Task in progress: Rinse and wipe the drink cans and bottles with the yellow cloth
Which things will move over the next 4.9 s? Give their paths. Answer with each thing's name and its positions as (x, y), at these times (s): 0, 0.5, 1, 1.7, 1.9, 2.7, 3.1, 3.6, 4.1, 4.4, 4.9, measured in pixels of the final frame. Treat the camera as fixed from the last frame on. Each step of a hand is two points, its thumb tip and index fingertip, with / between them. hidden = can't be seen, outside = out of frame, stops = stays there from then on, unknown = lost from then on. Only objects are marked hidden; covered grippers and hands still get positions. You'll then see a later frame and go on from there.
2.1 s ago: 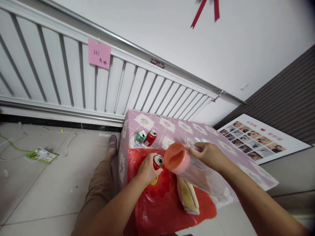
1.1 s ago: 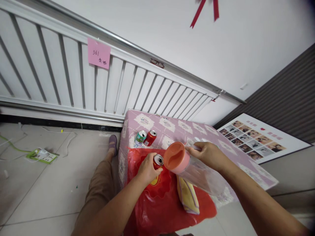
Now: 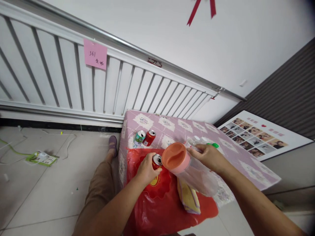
red drink can: (157, 162) (156, 163) (157, 164) (156, 164) (156, 164) (156, 164) (154, 164) (157, 170) stops
clear pitcher with orange lid: (188, 169) (191, 167) (198, 146) (180, 140) (180, 140) stops
yellow cloth: (189, 197) (189, 197) (189, 197) (189, 197) (189, 197) (186, 183) (192, 190) (183, 191) (172, 191) (172, 189) (170, 192)
left hand: (160, 169)/(156, 154) (159, 169)/(156, 155) (158, 169)/(156, 155) (157, 169)/(155, 156) (157, 169)/(154, 156) (159, 169)/(155, 157) (157, 170)/(153, 156) (158, 175)/(156, 160) (155, 177)/(155, 162) (155, 177)/(156, 163) (154, 178)/(159, 162)
right hand: (186, 148)/(200, 156) (197, 148)/(205, 158) (216, 135)/(218, 146) (193, 141)/(189, 148) (193, 142)/(188, 148) (180, 189)/(182, 176) (191, 191)/(189, 178) (181, 186)/(180, 170) (168, 185)/(167, 167) (166, 189)/(167, 169) (167, 189)/(164, 171)

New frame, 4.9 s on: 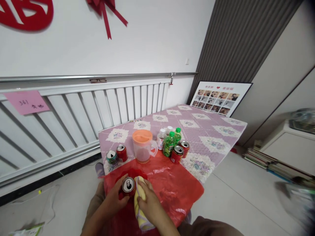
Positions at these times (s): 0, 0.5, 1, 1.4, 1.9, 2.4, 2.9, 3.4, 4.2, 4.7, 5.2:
left hand: (126, 196)/(128, 175) (129, 194)/(127, 174) (125, 195)/(128, 176) (129, 192)/(125, 176) (125, 192)/(126, 177) (127, 191)/(127, 175) (129, 189)/(126, 174) (126, 193)/(129, 176) (128, 192)/(128, 175) (127, 194)/(130, 175) (131, 189)/(125, 175)

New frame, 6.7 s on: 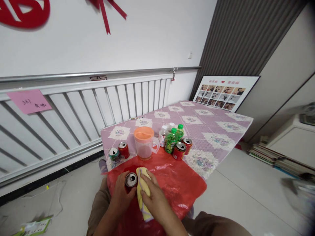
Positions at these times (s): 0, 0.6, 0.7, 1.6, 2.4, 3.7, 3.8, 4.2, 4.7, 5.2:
yellow cloth: (143, 193) (143, 193) (142, 192) (143, 193) (144, 195) (143, 200) stops

